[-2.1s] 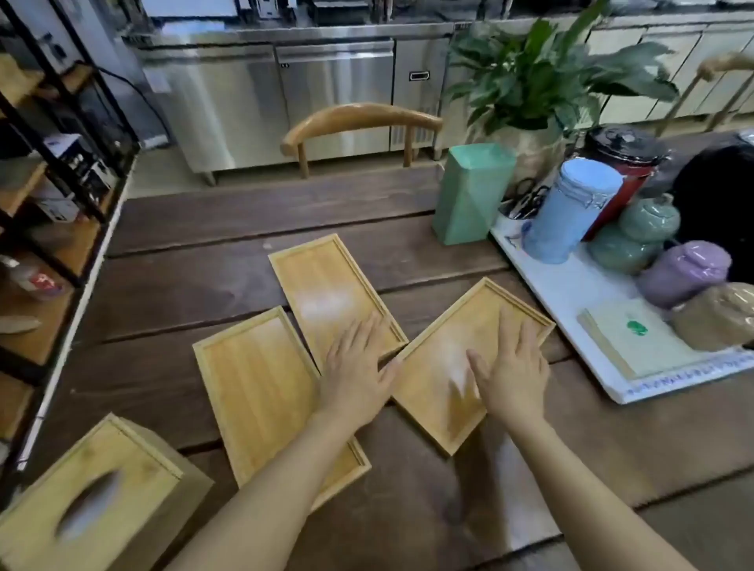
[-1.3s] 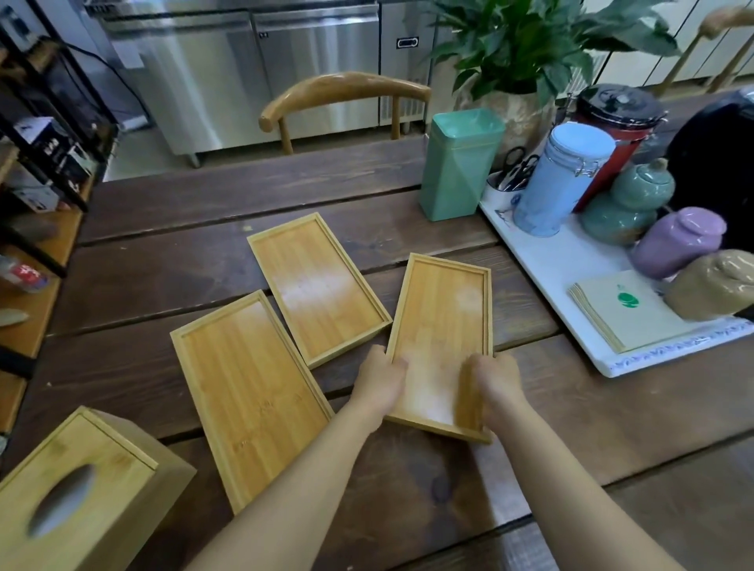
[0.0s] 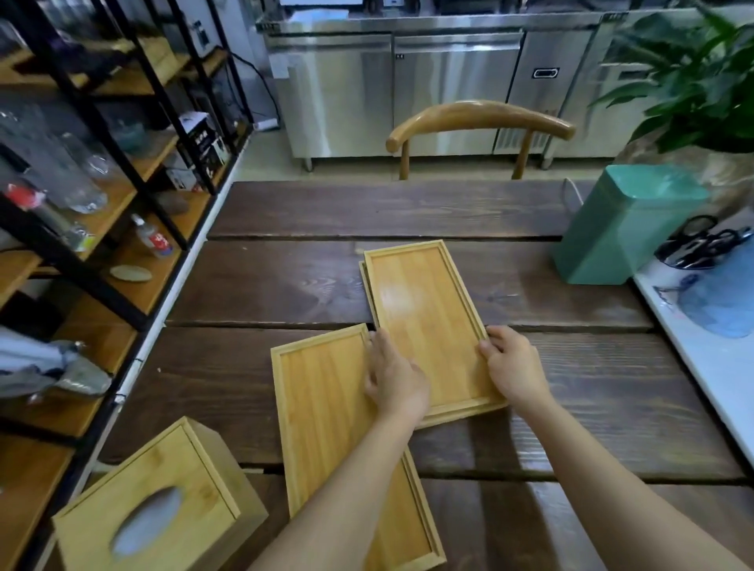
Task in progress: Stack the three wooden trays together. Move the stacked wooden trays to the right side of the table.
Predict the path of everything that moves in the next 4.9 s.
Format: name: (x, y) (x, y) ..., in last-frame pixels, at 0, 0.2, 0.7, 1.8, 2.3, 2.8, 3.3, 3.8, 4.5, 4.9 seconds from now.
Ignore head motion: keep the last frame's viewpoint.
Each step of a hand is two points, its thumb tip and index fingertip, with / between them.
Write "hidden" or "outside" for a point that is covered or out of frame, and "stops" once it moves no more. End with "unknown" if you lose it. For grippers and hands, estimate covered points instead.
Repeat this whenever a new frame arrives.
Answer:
wooden tray: (431, 327) (430, 326) (446, 332) (329, 433) (327, 431) (340, 410) (456, 397) (613, 387) (651, 390) (662, 384)
wooden tray: (422, 339) (422, 339) (446, 347) (332, 447) (330, 448) (344, 442) (458, 432) (610, 415) (647, 409) (658, 402)
wooden tray: (344, 441) (344, 441) (344, 441) (344, 441) (340, 449) (349, 447) (457, 436) (596, 422) (630, 415) (642, 410)
left hand: (404, 354)/(376, 323) (410, 358)/(372, 328) (414, 365)/(395, 330) (305, 410)/(302, 417) (300, 408)/(289, 414) (307, 411)/(296, 408) (423, 402)/(415, 383) (581, 387)/(555, 367) (612, 398)/(559, 352) (627, 396)/(571, 347)
right hand: (485, 339)/(485, 326) (471, 339)/(478, 328) (462, 335)/(468, 347) (356, 426)/(362, 425) (344, 430)/(376, 394) (372, 425)/(379, 409) (493, 416)/(489, 406) (645, 411)/(631, 402) (690, 413)/(676, 386) (706, 403)/(691, 382)

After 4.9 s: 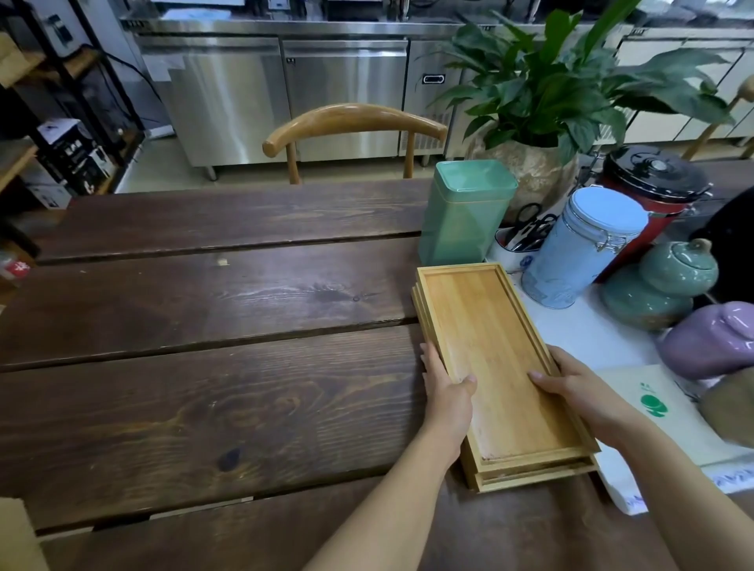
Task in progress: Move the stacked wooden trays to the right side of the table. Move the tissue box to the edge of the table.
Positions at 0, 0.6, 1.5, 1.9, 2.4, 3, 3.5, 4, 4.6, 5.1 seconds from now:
wooden tray: (495, 359) (493, 357) (501, 369) (499, 368) (496, 367) (492, 362) (492, 363) (493, 364) (471, 352) (471, 352)
left hand: (470, 375)/(426, 336) (464, 373)/(426, 329) (485, 372)/(430, 335) (476, 382)/(428, 342) (495, 384)/(437, 336) (507, 482)/(490, 443) (493, 480)/(486, 443) (493, 484)/(479, 438) (445, 478)/(418, 406) outside/(11, 528)
right hand: (528, 371)/(519, 354) (539, 369)/(532, 338) (552, 378)/(542, 346) (549, 378)/(539, 344) (547, 371)/(540, 339) (568, 472)/(571, 445) (566, 471)/(574, 445) (571, 471)/(576, 447) (535, 454)/(534, 409) (181, 538)/(232, 446)

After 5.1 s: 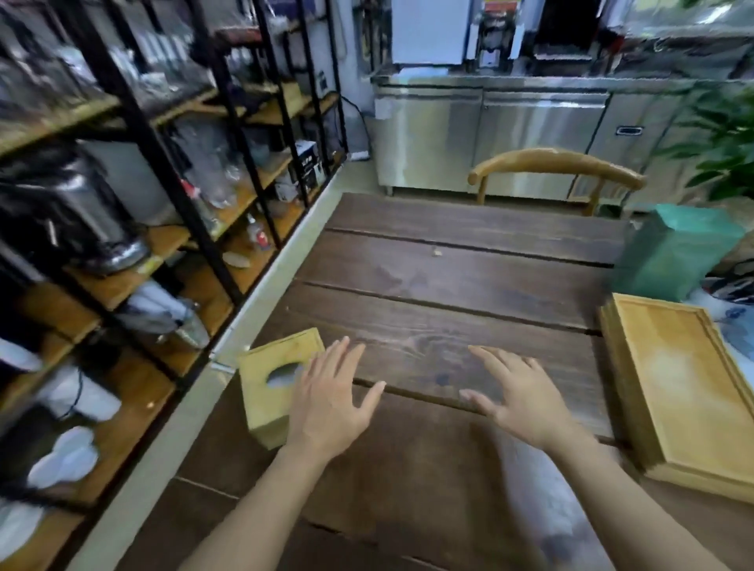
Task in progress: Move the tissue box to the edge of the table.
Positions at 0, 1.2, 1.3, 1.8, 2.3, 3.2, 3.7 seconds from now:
wooden tissue box: (280, 386) (325, 384) (322, 388) (254, 428) (205, 523) (219, 530) (203, 548)
left hand: (380, 382)/(359, 352) (279, 405)/(259, 374) (276, 410)/(254, 377) (195, 473)/(151, 445) outside outside outside
right hand: (460, 383)/(471, 357) (290, 388)/(317, 367) (286, 395)/(312, 375) (206, 462)/(241, 406) outside/(173, 500) (178, 564)/(201, 535) outside/(196, 548)

